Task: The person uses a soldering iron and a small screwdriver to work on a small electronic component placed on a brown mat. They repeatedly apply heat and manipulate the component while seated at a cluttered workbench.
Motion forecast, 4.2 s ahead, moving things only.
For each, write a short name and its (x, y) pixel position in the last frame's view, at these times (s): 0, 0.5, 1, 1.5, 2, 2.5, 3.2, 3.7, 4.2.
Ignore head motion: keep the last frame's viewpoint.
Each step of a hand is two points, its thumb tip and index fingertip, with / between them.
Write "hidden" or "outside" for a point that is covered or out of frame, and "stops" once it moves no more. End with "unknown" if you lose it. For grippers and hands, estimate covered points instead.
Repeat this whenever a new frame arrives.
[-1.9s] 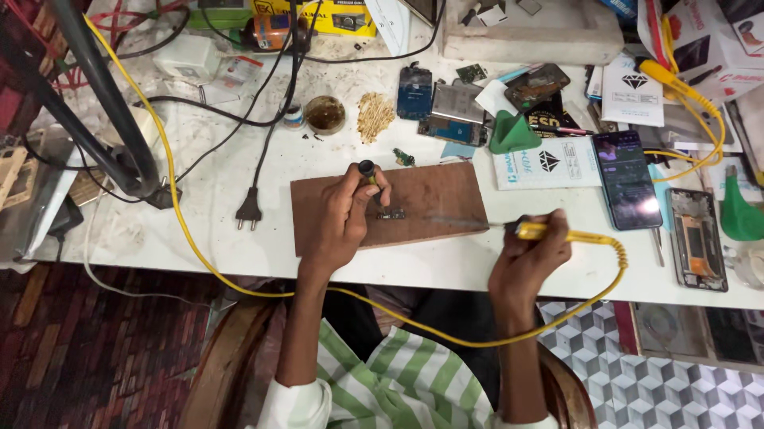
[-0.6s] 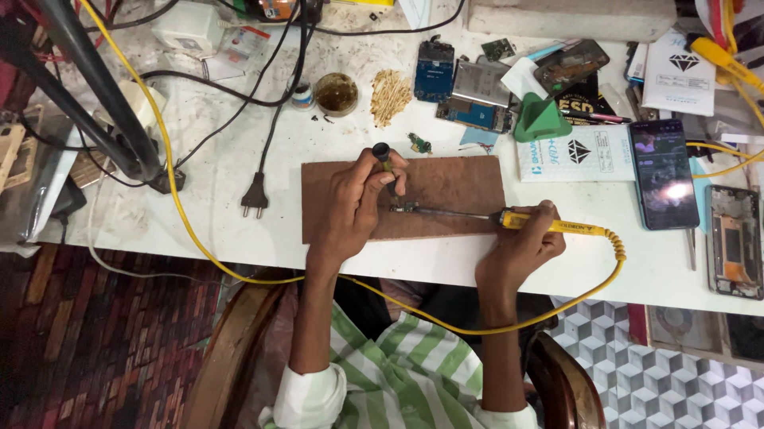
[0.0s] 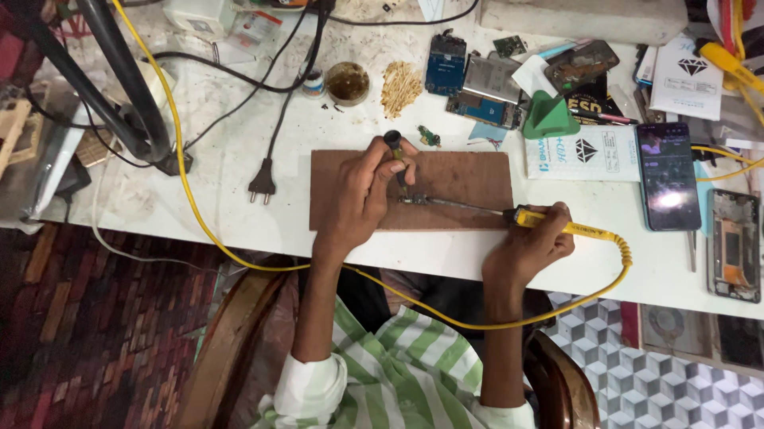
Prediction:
yellow soldering iron: (521, 217) (516, 216) (517, 218) (517, 216) (518, 220) (518, 221) (497, 219) (494, 219) (509, 174)
left hand: (395, 158)/(409, 153) (395, 160)/(408, 153) (396, 157)/(409, 150) (394, 163)/(410, 154) (394, 162)/(411, 153) (397, 162)/(413, 156) (382, 169)/(405, 155) (383, 168)/(406, 158) (389, 160)/(405, 149)
right hand: (562, 210)/(545, 217) (559, 208)/(544, 215) (558, 205)/(540, 210) (558, 210)/(536, 218) (561, 212)/(542, 219) (557, 209)/(533, 219) (531, 205)/(507, 222) (478, 187)/(475, 213) (506, 176)/(506, 170)

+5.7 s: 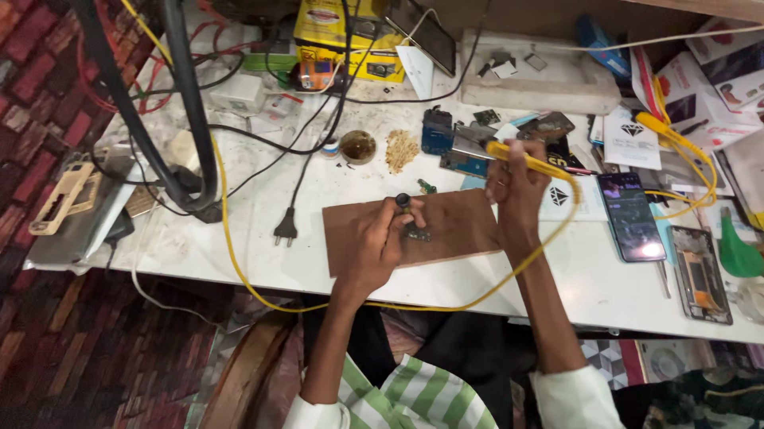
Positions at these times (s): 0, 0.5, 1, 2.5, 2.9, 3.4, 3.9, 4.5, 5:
yellow soldering iron: (501, 150) (452, 138) (444, 143) (528, 246) (523, 236) (541, 269) (521, 246) (521, 255) (515, 262)
small black and green screwdriver: (407, 214) (362, 203) (337, 205) (410, 221) (411, 219) (392, 209) (411, 207) (407, 214) (406, 215)
left hand: (400, 212)/(413, 204) (351, 201)/(361, 198) (319, 203)/(331, 194) (404, 216)/(411, 213) (404, 219)/(415, 211) (387, 200)/(394, 196) (409, 201)/(416, 200) (405, 202)/(413, 207) (403, 207)/(412, 210)
right hand: (519, 145)/(507, 149) (461, 136)/(456, 141) (458, 141)/(450, 144) (566, 237)/(541, 243) (560, 233)/(537, 238) (581, 258)/(558, 264) (565, 240)/(535, 243) (564, 248)/(537, 252) (554, 253)/(531, 258)

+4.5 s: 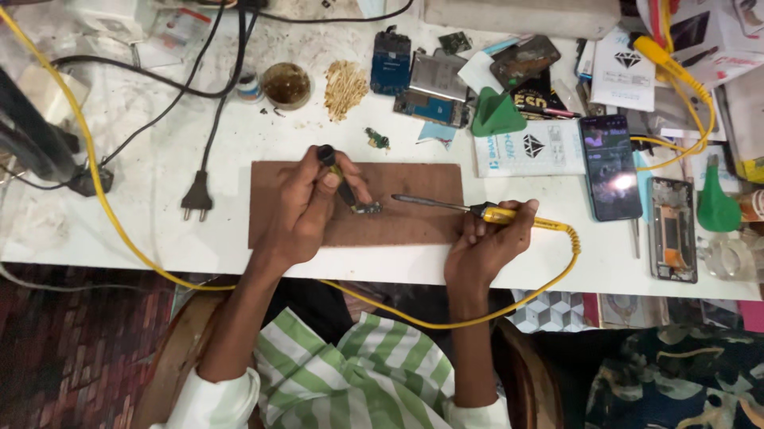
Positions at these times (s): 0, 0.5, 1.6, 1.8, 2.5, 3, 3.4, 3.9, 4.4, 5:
yellow soldering iron: (489, 213) (483, 221) (475, 220) (477, 223) (475, 224) (481, 225) (491, 206) (521, 234) (488, 226) (479, 221)
right hand: (540, 205)/(509, 209) (529, 210)/(501, 217) (526, 211)/(495, 222) (526, 209)/(497, 222) (525, 213)/(498, 221) (529, 213)/(499, 222) (546, 228)/(505, 201) (556, 244)/(537, 226) (520, 221)/(500, 223) (507, 212)/(489, 220)

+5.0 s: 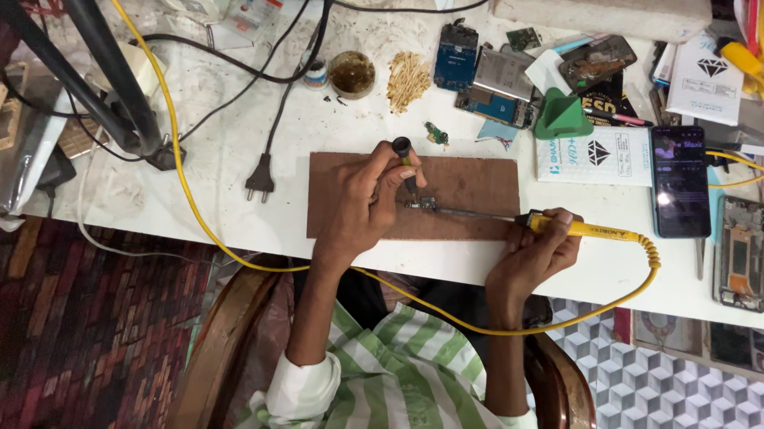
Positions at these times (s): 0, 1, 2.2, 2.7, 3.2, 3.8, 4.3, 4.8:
yellow soldering iron: (536, 222) (533, 220) (528, 213) (523, 206) (554, 211) (552, 209) (542, 209) (584, 166)
small black and green screwdriver: (408, 169) (407, 166) (376, 190) (404, 172) stops
left hand: (405, 160)/(414, 159) (401, 163)/(413, 160) (362, 213)/(393, 201) (579, 139)/(662, 116) (663, 162)/(717, 91) (639, 171)/(728, 105) (759, 249)/outside (396, 263)/(417, 232)
right hand: (568, 216)/(547, 222) (558, 214)/(538, 218) (554, 205)/(535, 208) (549, 200)/(524, 200) (546, 198)/(522, 206) (546, 200)/(525, 211) (550, 204)/(528, 204) (610, 163)/(587, 161)

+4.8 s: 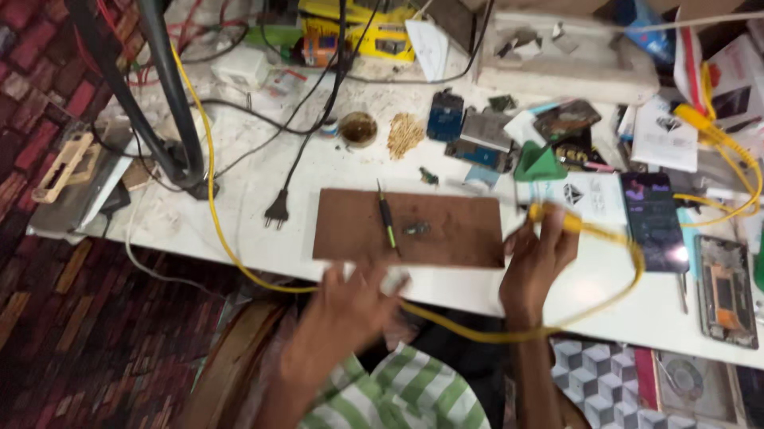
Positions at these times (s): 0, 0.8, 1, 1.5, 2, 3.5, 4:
yellow soldering iron: (544, 214) (460, 142) (466, 149) (537, 197) (536, 225) (541, 228) (541, 231)
small black and green screwdriver: (387, 220) (388, 227) (396, 232) (365, 220) (411, 204) (413, 200) (404, 176)
left hand: (380, 292)/(399, 264) (388, 280)/(399, 256) (389, 280)/(395, 264) (367, 216)/(372, 210) (411, 195)/(421, 194) (420, 195)/(425, 194) (396, 164)/(417, 167)
right hand: (563, 211)/(547, 211) (467, 139)/(462, 135) (477, 144)/(470, 144) (571, 192)/(542, 192) (569, 221)/(545, 236) (570, 223)/(543, 245) (571, 228)/(545, 234)

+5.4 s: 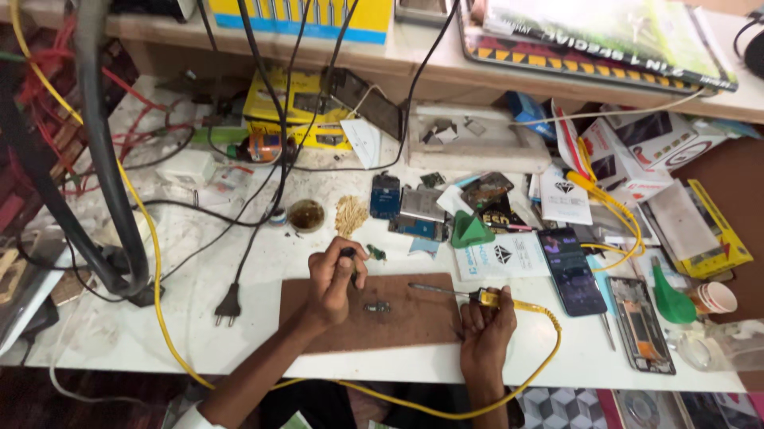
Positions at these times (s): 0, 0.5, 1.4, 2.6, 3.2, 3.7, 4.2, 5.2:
yellow soldering iron: (485, 298) (482, 293) (478, 299) (478, 293) (478, 295) (476, 296) (484, 300) (480, 273)
small black and green screwdriver: (352, 267) (351, 261) (349, 274) (346, 236) (351, 249) (342, 255) (336, 252) (336, 273)
left hand: (346, 255)/(362, 258) (347, 256)/(364, 260) (349, 273)/(357, 280) (291, 212)/(309, 214) (323, 251)/(338, 243) (332, 238)/(344, 244) (324, 238)/(335, 237) (307, 249)/(325, 255)
right hand: (507, 288)/(488, 298) (504, 283)/(487, 295) (501, 289)/(481, 304) (502, 277)/(484, 306) (500, 287)/(482, 306) (501, 284)/(481, 291) (514, 294)/(490, 299) (509, 271)/(483, 271)

